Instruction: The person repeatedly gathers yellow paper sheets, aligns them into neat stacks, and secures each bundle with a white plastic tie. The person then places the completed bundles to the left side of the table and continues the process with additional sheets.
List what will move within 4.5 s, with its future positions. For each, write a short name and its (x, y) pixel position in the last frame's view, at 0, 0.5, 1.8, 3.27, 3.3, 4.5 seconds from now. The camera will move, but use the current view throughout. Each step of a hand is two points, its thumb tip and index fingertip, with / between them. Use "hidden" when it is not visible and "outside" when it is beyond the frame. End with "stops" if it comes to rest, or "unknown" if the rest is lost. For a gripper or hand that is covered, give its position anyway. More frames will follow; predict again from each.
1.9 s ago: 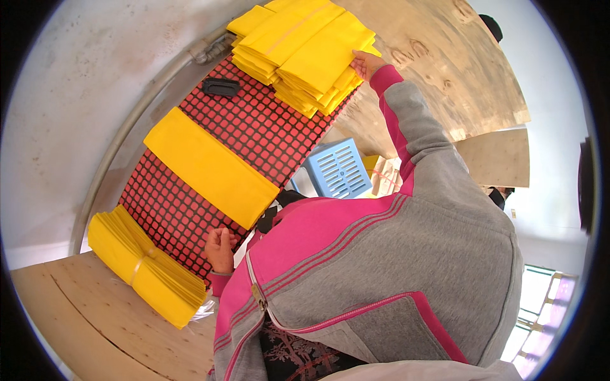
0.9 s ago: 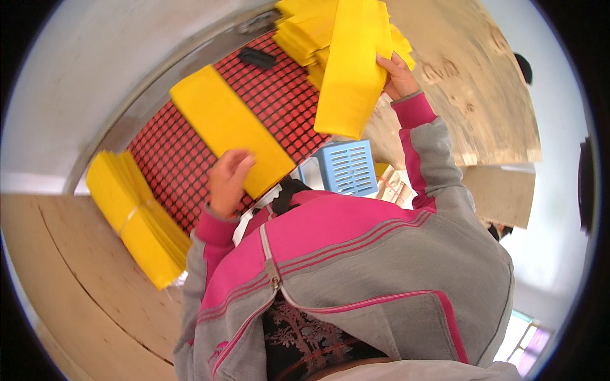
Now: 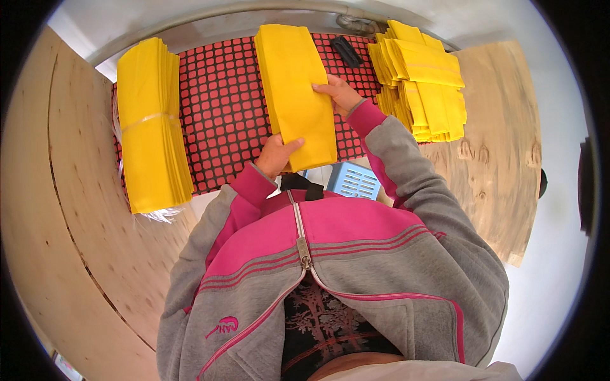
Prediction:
stack of yellow paper sheets: (268, 90) (268, 90) (274, 106) (292, 95) stops
left hand: (303, 139)/(305, 135) (298, 159)/(302, 162) (273, 129)/(266, 126) (274, 86)/(286, 93) (275, 86)/(287, 92) (282, 86)/(291, 96)
right hand: (314, 84)/(307, 80) (317, 84)/(311, 83) (305, 78)/(321, 65) (320, 79)/(317, 77) stops

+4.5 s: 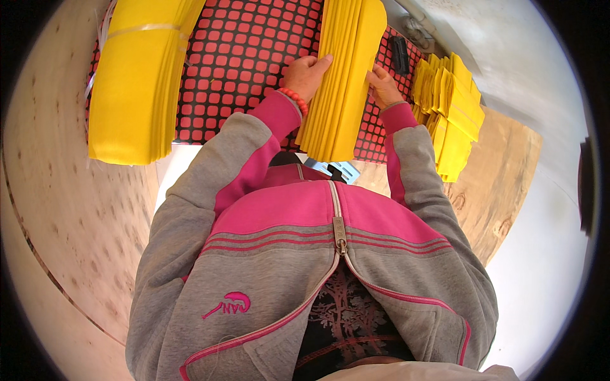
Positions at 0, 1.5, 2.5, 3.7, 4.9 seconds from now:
stack of yellow paper sheets: (344, 74) (344, 75) (355, 72) (369, 78) (295, 112)
left hand: (327, 55)/(327, 69) (327, 58)/(325, 69) (333, 75)/(316, 56) (323, 67)/(307, 56) (68, 83)/(73, 74)
right hand: (364, 69)/(361, 61) (363, 69)/(360, 62) (352, 68)/(353, 61) (370, 53)/(355, 50) (397, 99)/(390, 98)

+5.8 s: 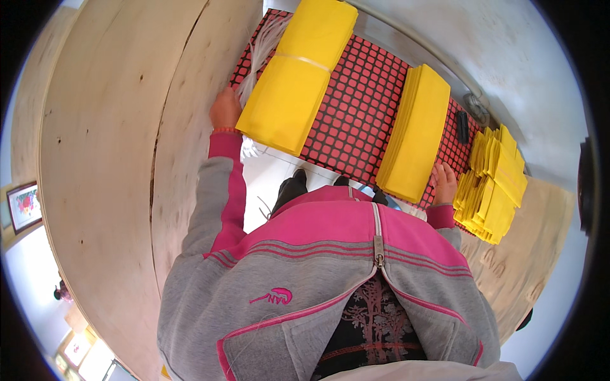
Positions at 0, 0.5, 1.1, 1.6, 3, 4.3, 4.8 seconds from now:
bunch of white plastic ties: (251, 74) (238, 97) (234, 93) (237, 91) (197, 121) (201, 200) (163, 219)
single white plastic tie: hidden hidden hidden hidden hidden (255, 163) (285, 176)
left hand: (235, 97)/(230, 96) (219, 121)/(222, 122) (205, 129)/(211, 131) (231, 70)/(240, 72) (191, 95)/(204, 94) (161, 126)/(186, 117) (136, 134)/(165, 119)
right hand: (440, 167)/(441, 162) (458, 141)/(470, 132) (219, 113)/(219, 105) (234, 124)/(236, 118) (244, 149)/(244, 140) (286, 168)/(289, 158) (328, 179)/(334, 172)

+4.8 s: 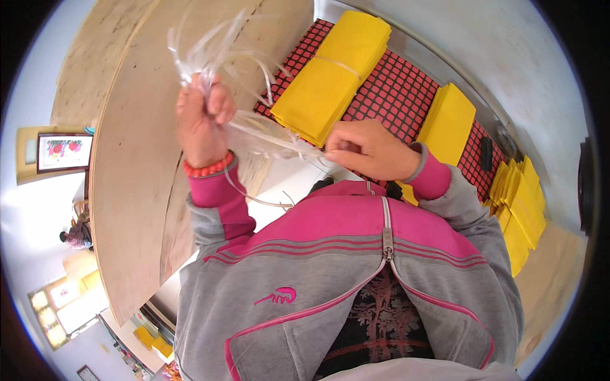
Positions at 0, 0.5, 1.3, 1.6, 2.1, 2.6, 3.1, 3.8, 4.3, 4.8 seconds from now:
bunch of white plastic ties: (208, 76) (260, 64) (297, 55) (299, 53) (283, 125) stops
single white plastic tie: (300, 146) (495, 130) (482, 167) (481, 169) (479, 164) (414, 150) (407, 166) (446, 158) (462, 142) (469, 128)
left hand: (193, 82)/(216, 78) (255, 73)/(251, 79) (286, 72)/(283, 66) (293, 67)/(287, 60) (283, 66)/(278, 58) (395, 160)/(406, 167) (395, 146)/(405, 154) (426, 155)/(432, 163) (432, 147)/(439, 154) (445, 110)/(447, 116)
right hand: (336, 155)/(343, 152) (508, 159)/(504, 158) (507, 191)/(502, 193) (504, 199)/(499, 200) (497, 188)/(494, 187) (423, 164)/(424, 162) (413, 177)/(413, 178) (451, 172)/(437, 162) (465, 163)/(457, 157) (499, 159)/(493, 150)

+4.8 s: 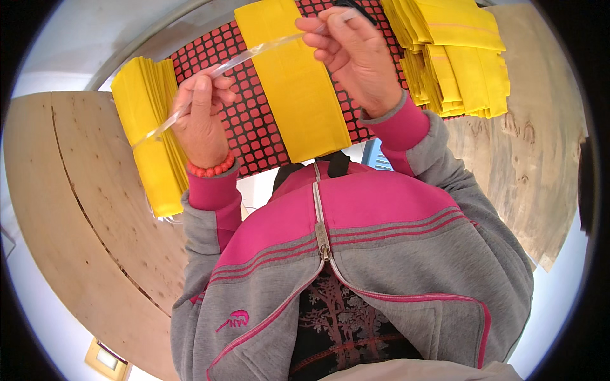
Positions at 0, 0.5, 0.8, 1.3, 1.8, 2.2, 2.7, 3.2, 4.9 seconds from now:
stack of yellow paper sheets: (294, 80) (294, 80) (294, 80) (294, 80) (294, 80) (294, 78) (297, 77) (298, 74) (278, 85)
single white plastic tie: (252, 52) (284, 68) (286, 71) (286, 74) (287, 74) (289, 74) (293, 72) (294, 71) (153, 15)
left hand: (208, 80)/(223, 74) (249, 81)/(254, 85) (250, 84)/(254, 89) (252, 87)/(255, 91) (254, 86)/(258, 89) (259, 83)/(263, 84) (263, 80)/(267, 82) (262, 74)/(270, 75) (188, 59)/(210, 39)
right hand: (335, 26)/(317, 25) (333, 50)/(328, 55) (334, 52)/(330, 58) (335, 56)/(334, 61) (325, 60)/(328, 65) (323, 62)/(326, 67) (325, 61)/(329, 65) (325, 61)/(329, 66) (315, 27)/(301, 13)

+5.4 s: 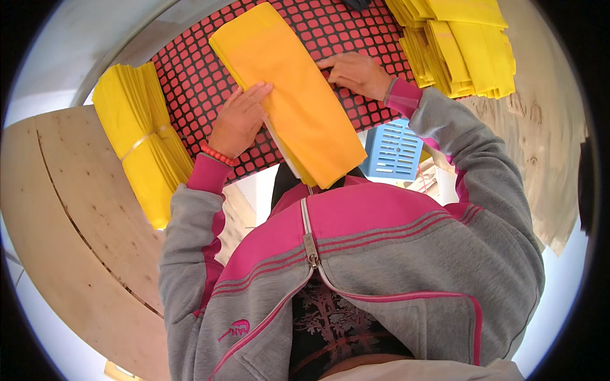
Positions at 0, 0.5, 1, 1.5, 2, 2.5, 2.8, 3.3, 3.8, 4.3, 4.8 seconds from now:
stack of yellow paper sheets: (289, 93) (289, 96) (289, 96) (290, 104) (288, 105) (288, 107) (289, 102) (289, 100) (288, 109) (291, 100) (289, 105)
single white plastic tie: (166, 85) (204, 127) (274, 94) (292, 72) (305, 56) (260, 81) (260, 87) (279, 82) (267, 86) (278, 97) (269, 110)
left hand: (262, 114)/(262, 111) (225, 124)/(233, 121) (263, 111)/(262, 107) (279, 95)/(278, 96) (280, 84)/(284, 84) (278, 85)/(286, 80) (281, 84)/(288, 84) (273, 79)/(285, 86) (276, 89)/(279, 93) (277, 95)/(277, 94) (274, 93)/(274, 93)
right hand: (334, 79)/(336, 78) (339, 55)/(343, 55) (285, 91)/(289, 88) (284, 90)/(289, 88) (285, 98)/(290, 92) (268, 87)/(273, 80) (264, 84)/(271, 75) (287, 83)/(294, 79) (287, 109)/(288, 103) (287, 79)/(298, 83) (278, 84)/(288, 88)

